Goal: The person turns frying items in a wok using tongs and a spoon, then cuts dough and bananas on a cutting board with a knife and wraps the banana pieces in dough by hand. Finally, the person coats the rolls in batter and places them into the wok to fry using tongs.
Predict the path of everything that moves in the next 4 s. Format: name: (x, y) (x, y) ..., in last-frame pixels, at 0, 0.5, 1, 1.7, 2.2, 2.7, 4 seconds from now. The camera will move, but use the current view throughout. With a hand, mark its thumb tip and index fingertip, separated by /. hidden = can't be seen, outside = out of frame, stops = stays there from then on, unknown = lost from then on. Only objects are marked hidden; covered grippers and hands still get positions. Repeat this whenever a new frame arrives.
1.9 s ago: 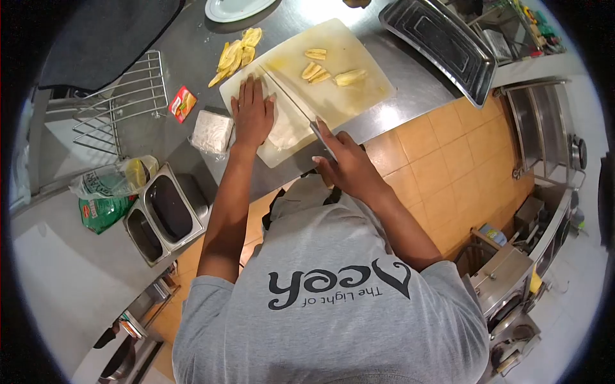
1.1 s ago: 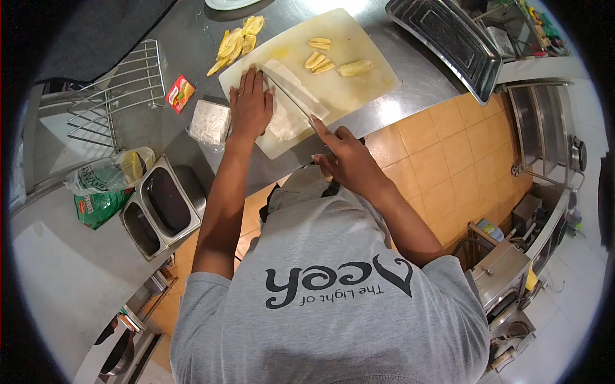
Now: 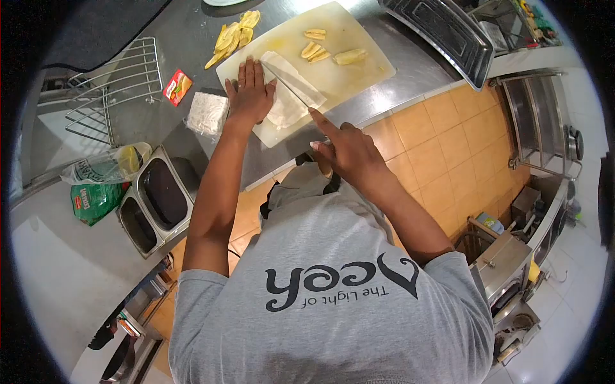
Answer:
steel kitchen knife: (304, 105) (312, 112) (314, 114) (318, 120) (326, 128) (340, 140) (373, 169)
left hand: (272, 81)/(255, 62) (270, 81)/(256, 61) (267, 82)/(269, 57) (267, 83)/(268, 56) unknown
right hand: (316, 146)/(315, 111) (325, 155)/(324, 119) (326, 159)/(325, 119) (335, 163)/(331, 125) (345, 172)/(340, 133) (358, 185)/(354, 147) (389, 216)/(389, 176)

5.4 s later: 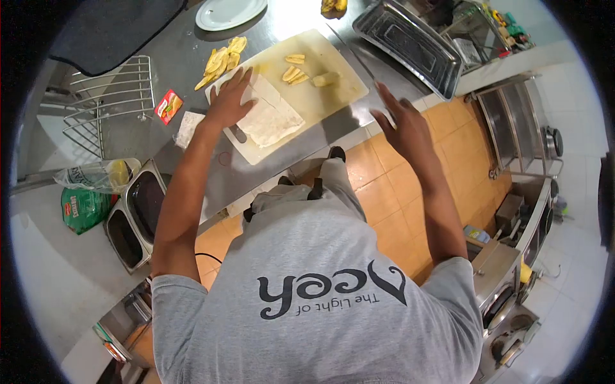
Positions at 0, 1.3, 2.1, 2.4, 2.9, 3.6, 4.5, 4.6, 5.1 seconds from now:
steel kitchen knife: (370, 77) (324, 44) stops
thin white dough strip: (278, 100) (276, 78) (304, 67) (315, 83) (323, 96) (305, 100) (291, 76) (274, 71) (256, 54)
left hand: (253, 100)/(251, 71) (257, 80)/(254, 73) (264, 105)/(252, 90) (264, 107)/(256, 91) (302, 133)/(298, 123) (297, 130)/(297, 125) (279, 139)/(275, 134) (281, 137)/(277, 133) (270, 138)/(268, 134)
right hand: (376, 113)/(379, 83) (275, 83)/(260, 53) (312, 84)/(300, 41) (325, 87)/(319, 52) (338, 89)/(340, 63) (313, 126)/(308, 120) (299, 100)/(297, 95) (287, 93)/(284, 88) (258, 68)/(257, 65)

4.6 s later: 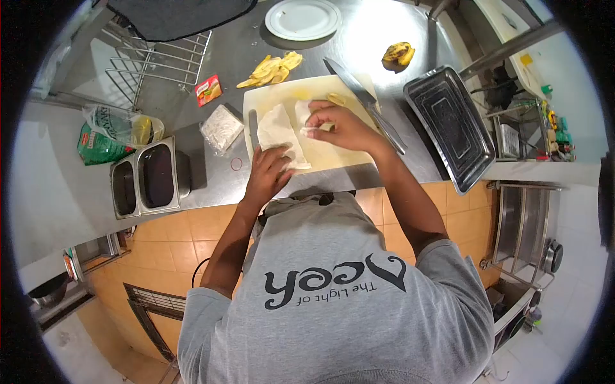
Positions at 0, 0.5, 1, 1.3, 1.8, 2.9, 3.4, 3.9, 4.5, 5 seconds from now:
thin white dough strip: (304, 117) (299, 89) (301, 117) (306, 114) (309, 126) (310, 121) (313, 119) (315, 113) (314, 121) (314, 121)
cut banana piece: (330, 120) (330, 120) (330, 120) (330, 120) (330, 120) (330, 120) (330, 120) (330, 120) (330, 122) (332, 143)
left hand: (291, 171)/(289, 165) (281, 168)/(280, 163) (297, 105)/(298, 106) (294, 96)/(293, 94) (304, 109)/(298, 98) (298, 91)/(293, 88) (298, 91)/(296, 81) (332, 149)/(327, 139) (321, 157)/(322, 152) (319, 172)/(320, 161)
right hand: (310, 136)/(310, 130) (297, 98)/(298, 94) (314, 138)/(312, 132) (319, 143)/(318, 134) (328, 153)/(321, 145) (320, 160)/(325, 155) (330, 158)/(339, 161) (349, 121)/(351, 113) (338, 123)/(336, 112) (339, 146)/(339, 133)

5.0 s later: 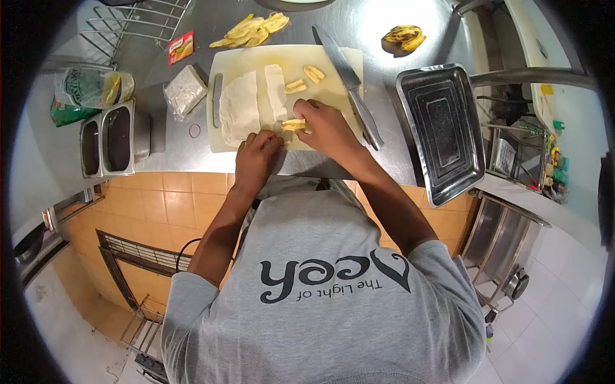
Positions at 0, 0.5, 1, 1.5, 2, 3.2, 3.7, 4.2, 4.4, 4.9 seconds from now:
cut banana piece: (294, 125) (289, 132) (288, 136) (287, 137) (286, 135) hidden hidden (287, 136) stops
right hand: (302, 130)/(303, 115) (295, 138)/(296, 125) (298, 139)/(291, 127) (298, 141)/(288, 130) (299, 133)/(289, 121) (290, 145)/(289, 143) (289, 140)/(285, 135) (298, 138)/(279, 123) (295, 143)/(276, 127) (294, 146)/(281, 127)

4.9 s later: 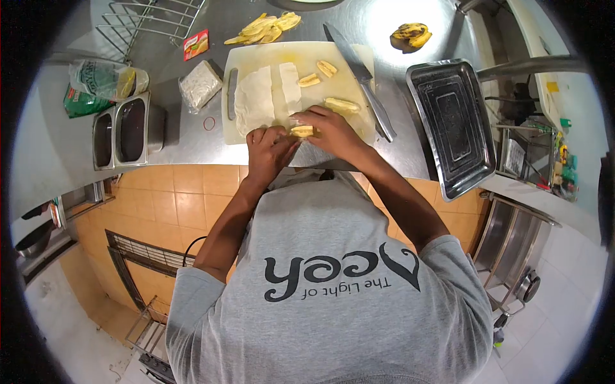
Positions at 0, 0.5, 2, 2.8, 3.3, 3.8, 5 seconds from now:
cut banana piece: (302, 131) (300, 131) (296, 132) (293, 126) (294, 122) (292, 121) (289, 107)
left hand: (296, 146)/(294, 139) (296, 145)/(296, 137) (280, 135)/(288, 122) (284, 137)/(284, 122) (287, 135)/(288, 116) (287, 130)/(287, 112) (279, 116)/(283, 100)
right hand: (309, 137)/(295, 117) (306, 138)/(294, 123) (305, 140)/(295, 122) (300, 130)/(294, 115) (302, 130)/(288, 106) (299, 128)/(285, 103) (296, 111)/(283, 85)

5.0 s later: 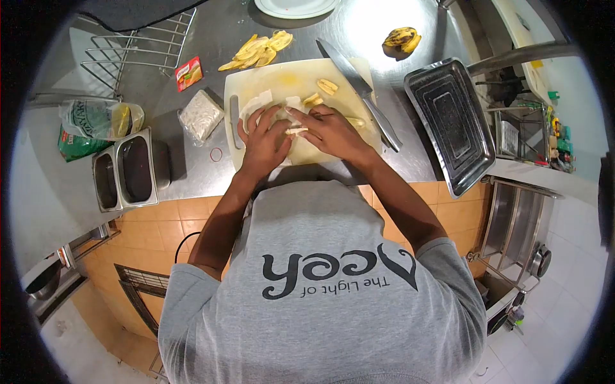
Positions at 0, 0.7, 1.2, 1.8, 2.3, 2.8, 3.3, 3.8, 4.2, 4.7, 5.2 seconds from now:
thin white dough strip: (296, 125) (296, 130) (294, 131) (292, 121) (292, 131) (295, 123) (290, 129) (318, 179) (389, 275) (414, 348) (439, 344)
cut banana piece: (297, 131) (296, 132) (294, 132) (292, 121) (292, 131) (295, 124) (290, 129) (317, 177) (389, 275) (414, 348) (439, 344)
left hand: (288, 140)/(290, 124) (291, 142)/(291, 124) (291, 143)/(290, 127) (287, 129)/(288, 115) (288, 140)/(288, 126) (287, 125)/(285, 116) (253, 115)/(259, 98) (310, 173)/(310, 159) (389, 280)/(386, 275) (417, 350)/(413, 347) (440, 346)/(438, 343)
right hand: (305, 134)/(290, 111) (306, 137)/(286, 110) (306, 137)/(283, 109) (302, 123)/(283, 100) (303, 132)/(283, 106) (301, 128)/(281, 103) (300, 134)/(283, 103) (323, 189)/(356, 158) (387, 289)/(414, 279) (386, 360)/(388, 358) outside

